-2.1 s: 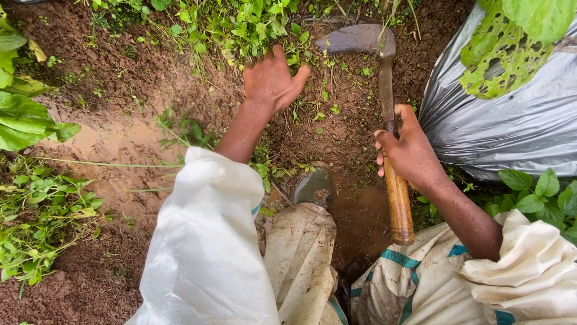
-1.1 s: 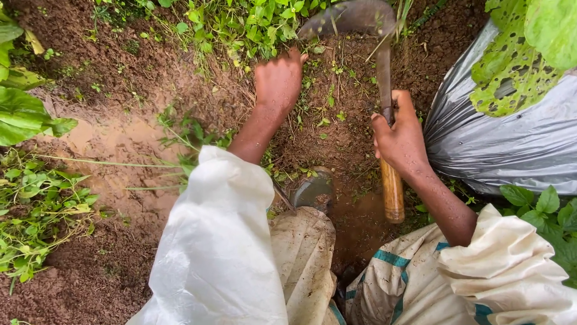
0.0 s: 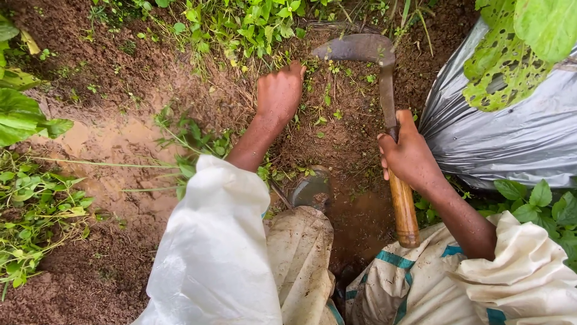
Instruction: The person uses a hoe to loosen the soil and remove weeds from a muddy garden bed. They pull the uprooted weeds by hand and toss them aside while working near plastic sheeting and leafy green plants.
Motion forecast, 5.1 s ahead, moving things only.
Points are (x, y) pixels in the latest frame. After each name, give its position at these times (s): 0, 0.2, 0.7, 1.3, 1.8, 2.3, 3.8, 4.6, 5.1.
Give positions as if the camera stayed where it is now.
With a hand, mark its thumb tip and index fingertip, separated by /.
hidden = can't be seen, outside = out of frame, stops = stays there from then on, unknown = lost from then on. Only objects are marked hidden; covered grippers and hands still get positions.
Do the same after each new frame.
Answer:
curved sickle hoe with wooden handle: (389, 117) (408, 99) (394, 127) (393, 122) (401, 116) (410, 101) (361, 157) (373, 122) (401, 98)
clump of small green weeds: (302, 70) (304, 72) (302, 73) (300, 74) (299, 76) (301, 78) (277, 124) (253, 148) (256, 170)
left hand: (303, 71)/(295, 77) (303, 72)/(294, 73) (300, 70)/(284, 66) (286, 81)/(286, 62) (282, 79)/(287, 74) (285, 83)/(291, 78) (271, 131)/(268, 118) (249, 125)/(244, 129) (313, 90)/(310, 47)
right hand: (384, 137)/(392, 119) (394, 114)/(404, 109) (384, 141)/(391, 138) (385, 135)/(389, 131) (392, 133)/(399, 128) (395, 118)/(401, 109) (360, 176)/(359, 160) (369, 137)/(368, 119) (388, 113)/(397, 107)

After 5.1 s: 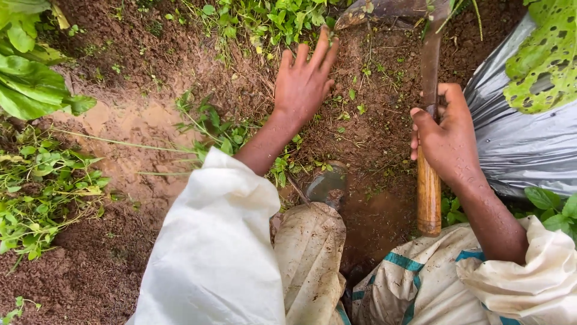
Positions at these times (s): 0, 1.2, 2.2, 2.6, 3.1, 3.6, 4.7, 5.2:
curved sickle hoe with wooden handle: (430, 94) (413, 82) (391, 120) (379, 121) (381, 114) (351, 164) (467, 104) (460, 102)
left hand: (333, 83)/(335, 37) (306, 66)/(298, 53) (300, 85)/(298, 77) (297, 96)/(294, 89) (301, 115)/(286, 116) (290, 130)/(302, 116) (353, 108)/(360, 104) (327, 109)/(347, 96)
right hand: (415, 109)/(425, 103) (400, 92)/(412, 87) (387, 134)/(388, 123) (376, 134)/(378, 122) (377, 133)/(378, 121) (348, 174)/(350, 159) (449, 107)/(464, 106) (442, 104)/(455, 103)

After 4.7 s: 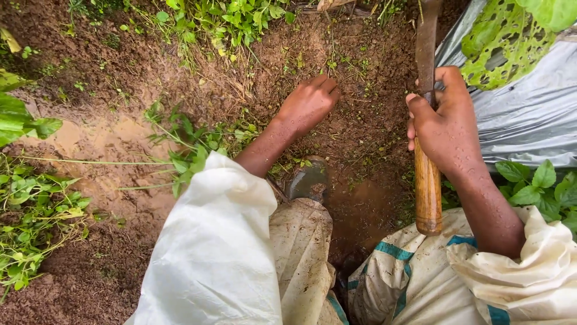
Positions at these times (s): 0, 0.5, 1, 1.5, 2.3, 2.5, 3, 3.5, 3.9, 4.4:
curved sickle hoe with wooden handle: (426, 88) (420, 87) (418, 87) (411, 87) (382, 98) (399, 93) (399, 91) (387, 94) (390, 97) (402, 90)
small leafy weed sprig: hidden hidden hidden (288, 48) (295, 56) (296, 63) (282, 73) (260, 123) hidden hidden
left hand: (325, 101)/(332, 96) (299, 105)/(317, 90) (303, 89)/(314, 80) (279, 56)/(280, 52) (272, 75)/(283, 59) (269, 82)/(282, 66) (265, 89)/(273, 76) (241, 139)/(251, 146) (265, 134)/(243, 156) (280, 124)/(281, 90)
right hand: (411, 92)/(424, 91) (403, 90)/(415, 88) (402, 90)/(414, 90) (397, 90)/(408, 88) (372, 117)/(380, 110) (387, 105)/(395, 100) (385, 103)/(390, 87) (374, 101)/(385, 95) (374, 98)/(387, 94) (386, 92)/(400, 87)

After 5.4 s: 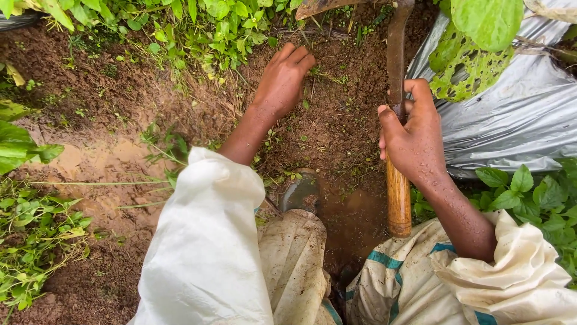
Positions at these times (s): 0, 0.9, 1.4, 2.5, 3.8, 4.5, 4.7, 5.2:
curved sickle hoe with wooden handle: (397, 101) (368, 107) (361, 104) (385, 123) (360, 123) (354, 97) (351, 93) (343, 79)
left hand: (288, 76)/(313, 64) (236, 153)/(246, 138) (271, 106)/(277, 92) (227, 38)/outside (265, 78)/(259, 54) (269, 59)/(275, 33) (262, 52)/(255, 14) (250, 28)/(247, 18)
right hand: (382, 104)/(393, 98) (358, 110)/(360, 94) (351, 111)/(353, 98) (374, 137)/(380, 135) (352, 133)/(353, 117) (347, 107)/(349, 93) (342, 102)/(345, 90) (336, 88)/(338, 73)

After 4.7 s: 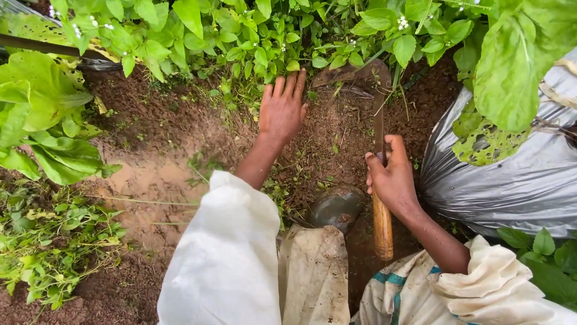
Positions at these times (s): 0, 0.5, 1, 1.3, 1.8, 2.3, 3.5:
curved sickle hoe with wooden handle: (380, 146) (374, 134) (369, 130) (368, 138) (376, 136) (376, 127) (374, 151)
left hand: (303, 104)/(302, 74) (295, 83)/(294, 75) (282, 90)/(296, 80) (284, 98)/(297, 86) (281, 99)/(298, 90) (279, 100)/(296, 92) (284, 102)/(288, 97)
right hand: (371, 154)/(375, 143) (367, 142)/(370, 129) (359, 140)/(363, 131) (359, 147)/(362, 135) (365, 144)/(368, 134) (363, 140)/(367, 132) (364, 159)/(367, 150)

